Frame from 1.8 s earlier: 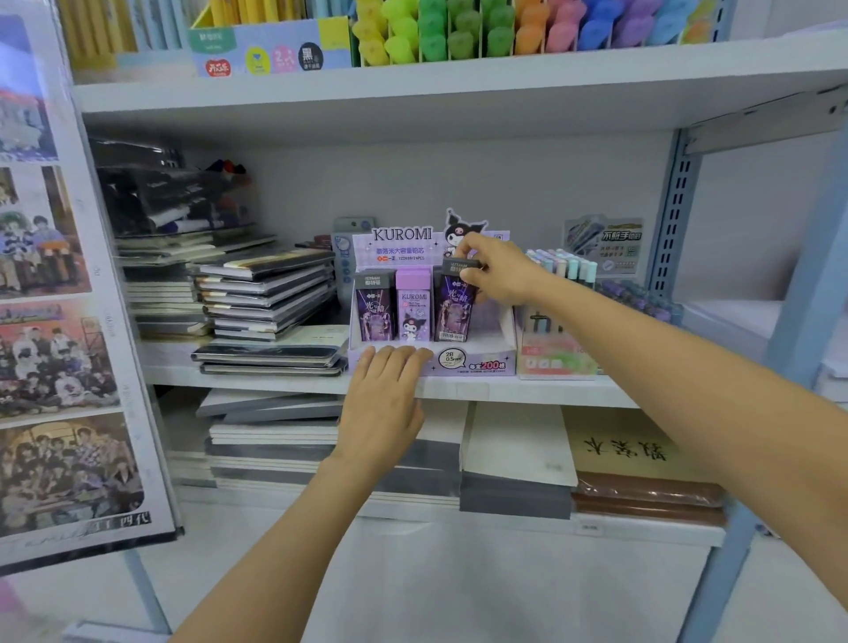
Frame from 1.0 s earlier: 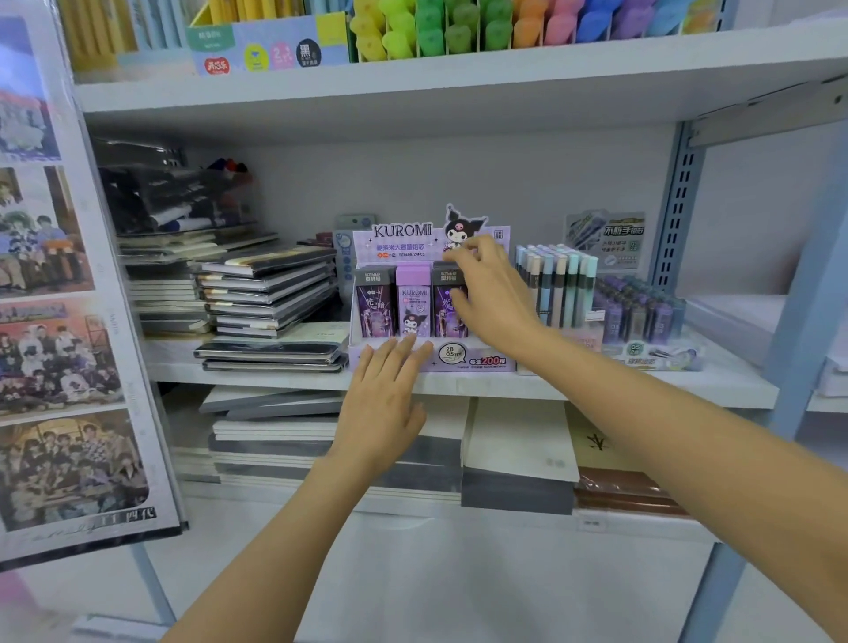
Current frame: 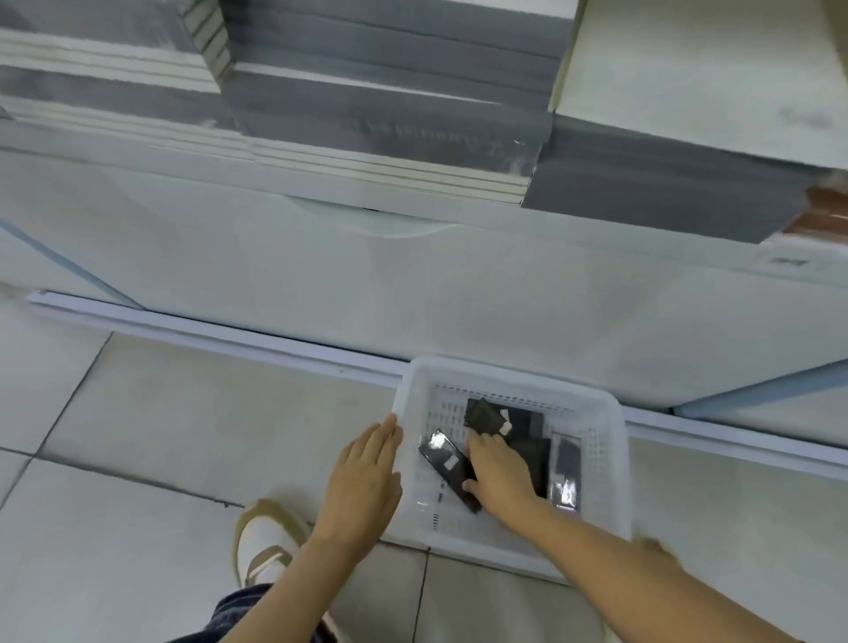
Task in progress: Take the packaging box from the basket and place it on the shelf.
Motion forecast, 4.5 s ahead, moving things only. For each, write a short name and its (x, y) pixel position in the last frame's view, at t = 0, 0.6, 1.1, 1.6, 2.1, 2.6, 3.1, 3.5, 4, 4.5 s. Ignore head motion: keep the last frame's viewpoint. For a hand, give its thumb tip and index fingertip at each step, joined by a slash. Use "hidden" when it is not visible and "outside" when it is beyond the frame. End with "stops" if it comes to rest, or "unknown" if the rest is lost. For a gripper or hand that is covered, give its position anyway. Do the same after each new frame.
dark holographic pencil-lead box: (449, 467) (455, 448) (446, 469) (449, 446) (408, 445) (189, 601) hidden hidden hidden hidden
dark holographic pencil-lead box: (533, 464) (533, 464) (521, 487) (493, 441) (483, 401) (501, 480) hidden hidden hidden hidden
dark holographic pencil-lead box: hidden hidden hidden (470, 505) (429, 402) (302, 356) hidden hidden hidden hidden
left hand: (388, 491)/(394, 440) (463, 439)/(464, 426) (460, 451)/(460, 446) (478, 435)/(480, 432) (461, 416)/(453, 399) (304, 251)/(372, 323) unknown
right hand: (461, 481)/(467, 445) (461, 462)/(455, 440) (511, 472)/(522, 439) (491, 421)/(478, 407) (487, 364)/(492, 319) (512, 330)/(481, 273) unknown

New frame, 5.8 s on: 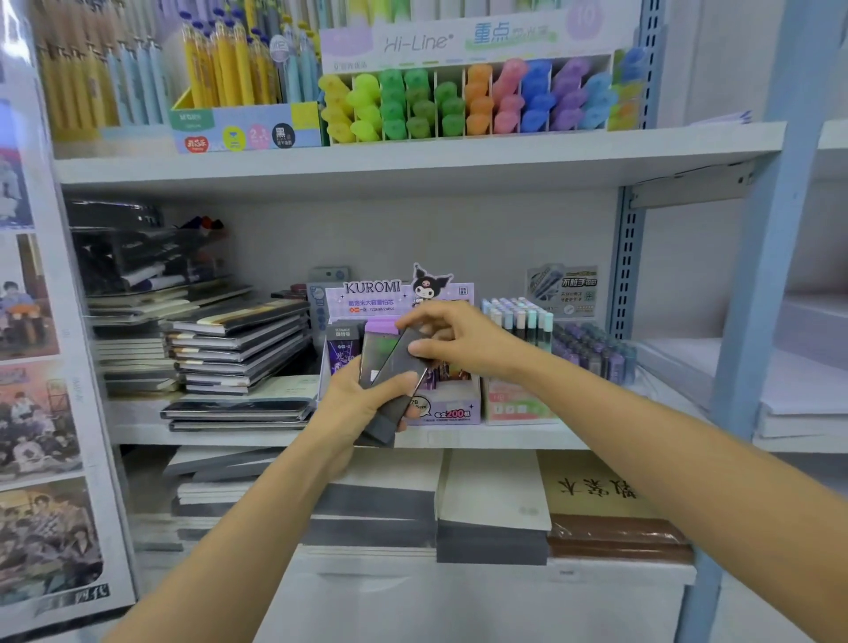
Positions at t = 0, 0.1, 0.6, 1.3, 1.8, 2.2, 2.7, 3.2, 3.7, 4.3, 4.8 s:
dark holographic pencil-lead box: (372, 365) (366, 381) (353, 373) (381, 373) (394, 410) (396, 410) (394, 412) (395, 412) (408, 382) (423, 339) (450, 352)
dark holographic pencil-lead box: (396, 384) (405, 365) (399, 339) (457, 331) (456, 341) (456, 346) (453, 347) (453, 350) (457, 367) hidden hidden
left hand: (418, 375)/(403, 367) (402, 364)/(396, 364) (349, 307)/(384, 337) (414, 356)/(407, 352) (414, 393)/(413, 384) (412, 392)/(410, 382) (412, 394)/(411, 386) (411, 395)/(412, 387) (433, 382)/(426, 376) (389, 318)/(414, 349) (436, 379)/(433, 369)
right hand: (410, 344)/(396, 326) (423, 331)/(412, 312) (444, 353)/(431, 363) (458, 292)/(447, 278) (458, 313)/(453, 305) (457, 317)/(454, 310) (451, 318)/(445, 310) (451, 319)/(444, 306) (419, 331)/(408, 316) (461, 352)/(454, 362) (454, 321)/(446, 303)

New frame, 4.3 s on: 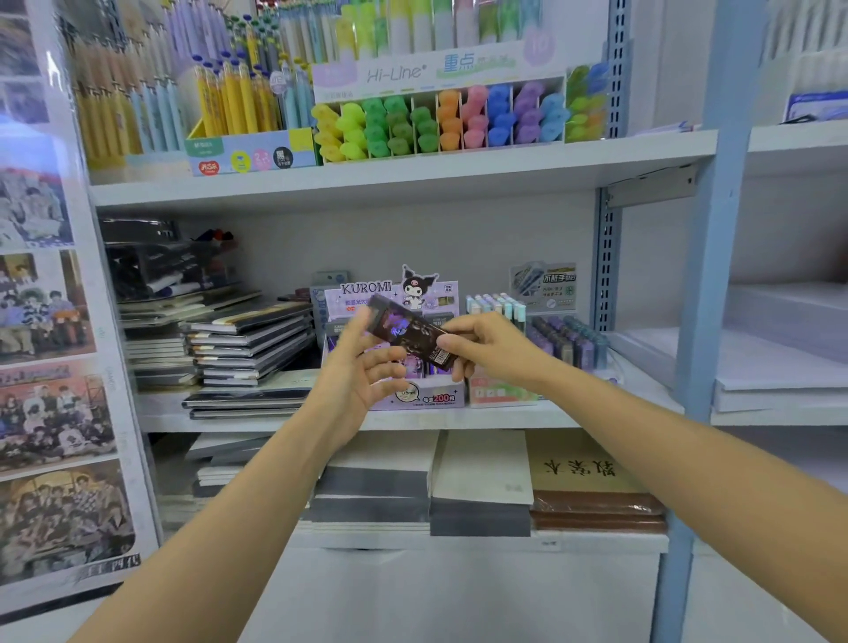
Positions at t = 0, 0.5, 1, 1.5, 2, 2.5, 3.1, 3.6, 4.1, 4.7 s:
dark holographic pencil-lead box: (412, 333) (437, 344) (443, 344) (443, 344) (447, 336) stops
left hand: (374, 312)/(398, 338) (419, 365)/(417, 357) (411, 421)/(415, 370) (407, 424)/(415, 370) (405, 431)/(411, 369) outside outside outside outside outside
right hand: (440, 340)/(434, 349) (433, 313)/(426, 298) (437, 322)/(439, 312) (441, 324)/(434, 300) (436, 343)/(424, 320) outside outside outside outside outside

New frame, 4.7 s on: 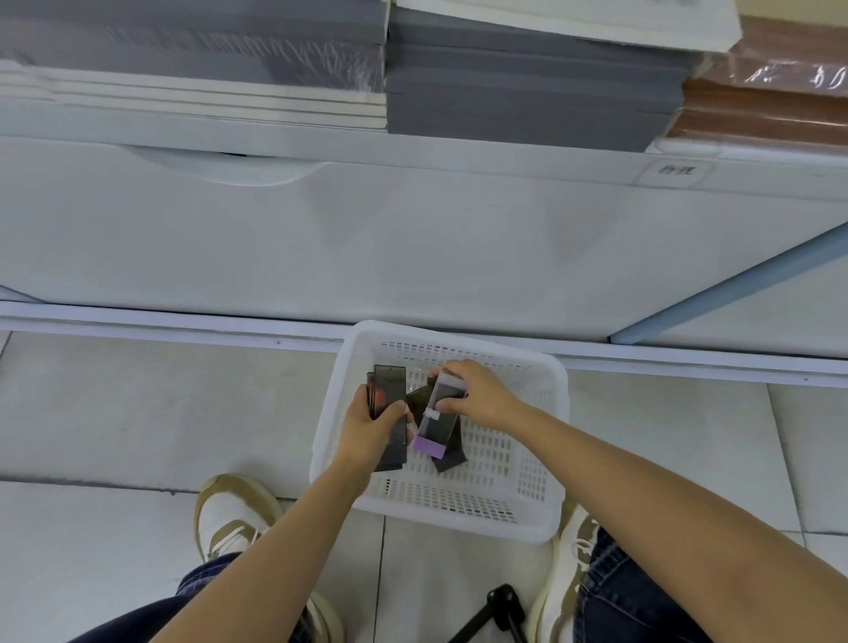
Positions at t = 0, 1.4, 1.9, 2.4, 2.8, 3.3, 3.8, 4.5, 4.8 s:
left hand: (406, 400)/(397, 386) outside/(57, 114) unknown
right hand: (434, 404)/(431, 375) (178, 163)/(152, 207) unknown

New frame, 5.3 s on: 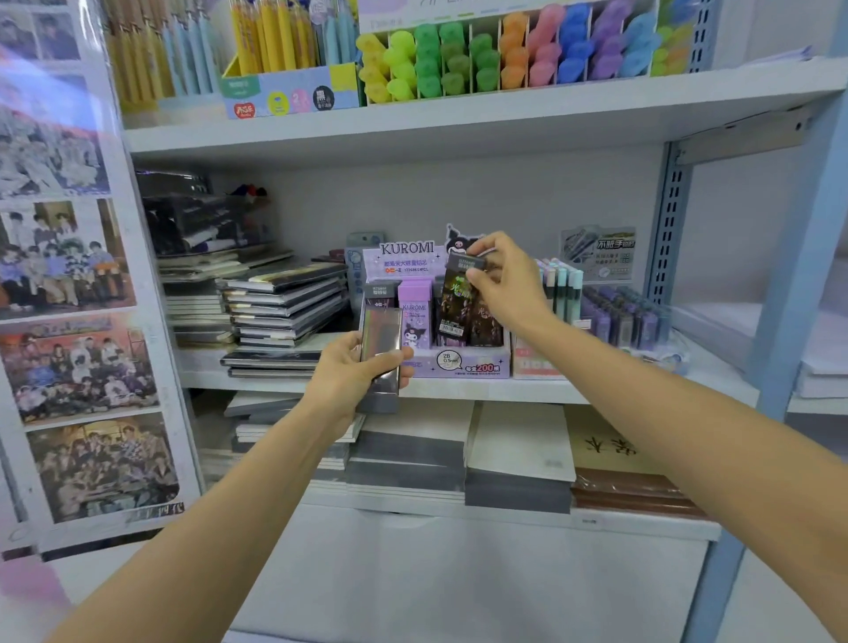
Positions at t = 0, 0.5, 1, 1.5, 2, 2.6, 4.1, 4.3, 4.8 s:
dark holographic pencil-lead box: (458, 297) (450, 312) stops
dark holographic pencil-lead box: (380, 359) (382, 364) (398, 365) (427, 340) (447, 334) (495, 286) (488, 316) stops
left hand: (410, 351)/(396, 339) (405, 356)/(396, 343) (418, 363)/(413, 350) (418, 344)/(413, 335) (441, 332)/(444, 352) (460, 396)/(467, 344) (415, 557)/(429, 519) outside/(431, 628) outside
right hand: (471, 270)/(471, 254) (456, 288)/(454, 276) (438, 279)/(436, 263) (461, 316)/(448, 304) (473, 336)/(465, 329) (513, 271)/(514, 254) (444, 512)/(438, 516) (462, 631)/(462, 639) outside

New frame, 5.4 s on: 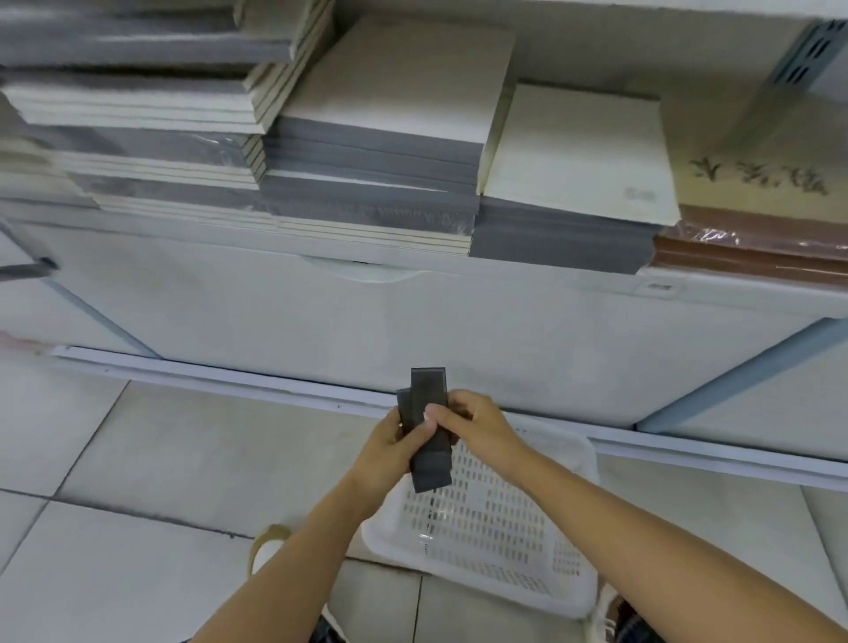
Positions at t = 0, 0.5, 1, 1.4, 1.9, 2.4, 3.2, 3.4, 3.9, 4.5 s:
dark holographic pencil-lead box: (431, 422) (399, 364) (402, 213) hidden hidden hidden hidden hidden hidden hidden
dark holographic pencil-lead box: (411, 431) (345, 415) (126, 375) hidden hidden hidden hidden hidden hidden hidden
left hand: (434, 420)/(436, 407) (388, 340)/(386, 335) (318, 175)/(318, 192) (386, 81)/outside outside outside outside outside unknown
right hand: (428, 406)/(427, 414) (446, 373)/(392, 330) (431, 147)/(403, 161) outside unknown

